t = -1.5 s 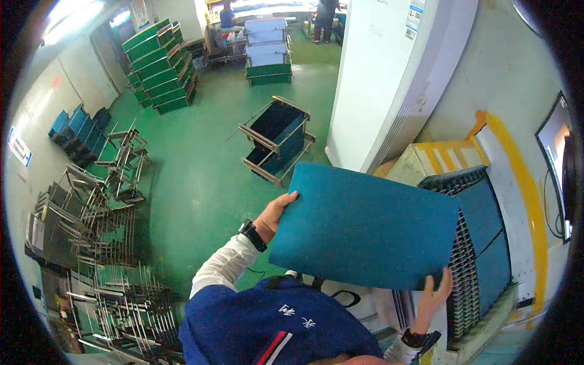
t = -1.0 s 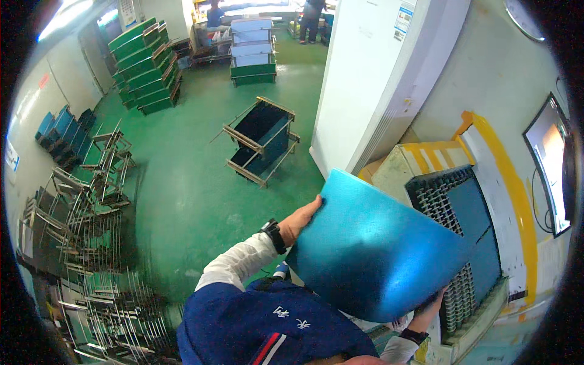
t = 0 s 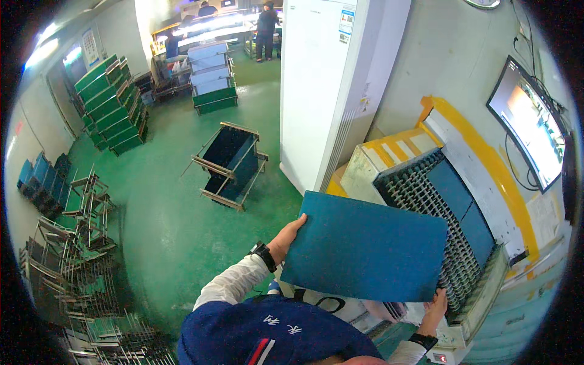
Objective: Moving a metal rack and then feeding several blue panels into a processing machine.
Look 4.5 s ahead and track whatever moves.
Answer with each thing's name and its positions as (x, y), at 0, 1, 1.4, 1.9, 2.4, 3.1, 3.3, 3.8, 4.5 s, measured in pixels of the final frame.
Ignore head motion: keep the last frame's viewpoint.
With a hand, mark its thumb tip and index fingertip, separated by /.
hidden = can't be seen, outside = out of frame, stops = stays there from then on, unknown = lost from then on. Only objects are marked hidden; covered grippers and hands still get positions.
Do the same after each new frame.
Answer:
blue panel: (367, 248) (402, 247) (412, 230) (426, 219) (433, 215) (436, 214) (436, 203) stops
blue panel: hidden hidden (449, 277) (465, 273) (466, 266) (470, 263) (465, 253) stops
left hand: (305, 216)/(318, 226) (345, 245)/(358, 251) (345, 237)/(354, 237) (365, 224)/(371, 225) (379, 218)/(382, 220) (375, 220)/(378, 224) (348, 228)/(353, 232) (289, 261)/(293, 265) (292, 264)/(295, 267)
right hand: (444, 290)/(438, 290) (395, 303)/(394, 297) (417, 321)/(415, 319) (422, 328)/(422, 324) (436, 320)/(436, 316) (442, 316)/(438, 315) (428, 312)/(423, 310) (370, 292)/(378, 287) (367, 292)/(368, 292)

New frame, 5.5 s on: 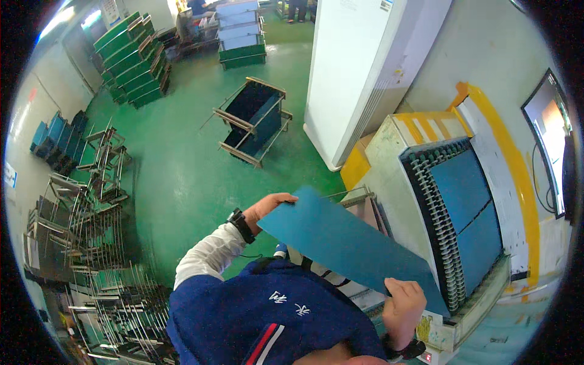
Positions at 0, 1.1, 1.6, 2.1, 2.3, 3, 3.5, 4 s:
blue panel: (351, 246) (363, 224) (379, 230) (379, 222) (377, 214) (408, 224) (425, 237) (435, 218)
blue panel: hidden hidden hidden hidden hidden hidden (435, 283) (459, 281)
left hand: (293, 212)/(299, 205) (294, 185)/(310, 193) (330, 187)/(346, 199) (318, 188)/(331, 198) (321, 193)/(333, 202) (342, 224)/(348, 226) (354, 220)/(359, 223) (367, 198)/(372, 202)
right hand: (394, 297)/(392, 283) (438, 274)/(440, 273) (420, 278)/(413, 270) (448, 281)/(447, 279) (428, 284)/(427, 280) (365, 274)/(362, 268) (403, 294)/(401, 289) (428, 322)/(426, 315)

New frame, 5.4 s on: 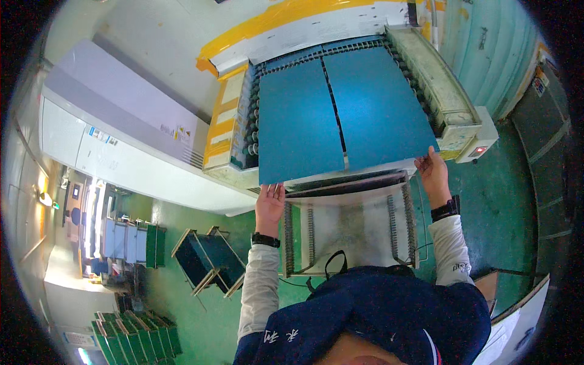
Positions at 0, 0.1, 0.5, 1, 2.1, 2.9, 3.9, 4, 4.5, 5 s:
blue panel: (379, 106) (378, 105) (295, 122) stops
blue panel: hidden hidden hidden hidden hidden (331, 238) (357, 229) (354, 230) (350, 230) (345, 235)
pinkish copper-colored sheet: hidden hidden hidden hidden hidden hidden (322, 192) (321, 193) (315, 197) (310, 202)
left hand: (263, 185)/(270, 182) (263, 190)/(271, 186) (289, 241)/(294, 238) (297, 275)/(302, 270) (266, 245)/(290, 238) (289, 253)/(300, 251) (307, 259)/(307, 256) (307, 260)/(309, 259) (306, 254)/(309, 254) (316, 266)/(316, 266)
right hand: (432, 148)/(429, 154) (430, 148)/(425, 154) (372, 186)/(374, 181) (354, 195)/(356, 186) (361, 201)/(366, 199) (366, 219)/(368, 214) (369, 185)/(369, 183) (366, 188)/(366, 186) (359, 196)/(359, 194) (350, 191)/(350, 188)

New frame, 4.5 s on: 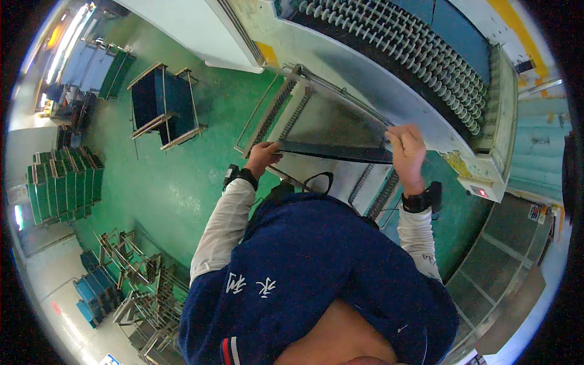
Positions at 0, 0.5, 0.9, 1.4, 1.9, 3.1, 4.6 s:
blue panel: (336, 151) (328, 152) (324, 156) (325, 158) (322, 167) (310, 129) (356, 85)
pinkish copper-colored sheet: (347, 99) (321, 97) (330, 94) (334, 98) stops
left hand: (279, 145)/(280, 146) (280, 164)/(280, 163) (275, 167)/(277, 167) (280, 185)/(283, 176) (250, 183)/(252, 181) (200, 166)/(210, 156) (254, 109)/(274, 105)
right hand: (390, 134)/(392, 132) (369, 117)/(371, 115) (376, 123)/(378, 125) (386, 161)/(376, 165) (387, 191)/(387, 189) (379, 199)/(378, 182) (447, 117)/(432, 104)

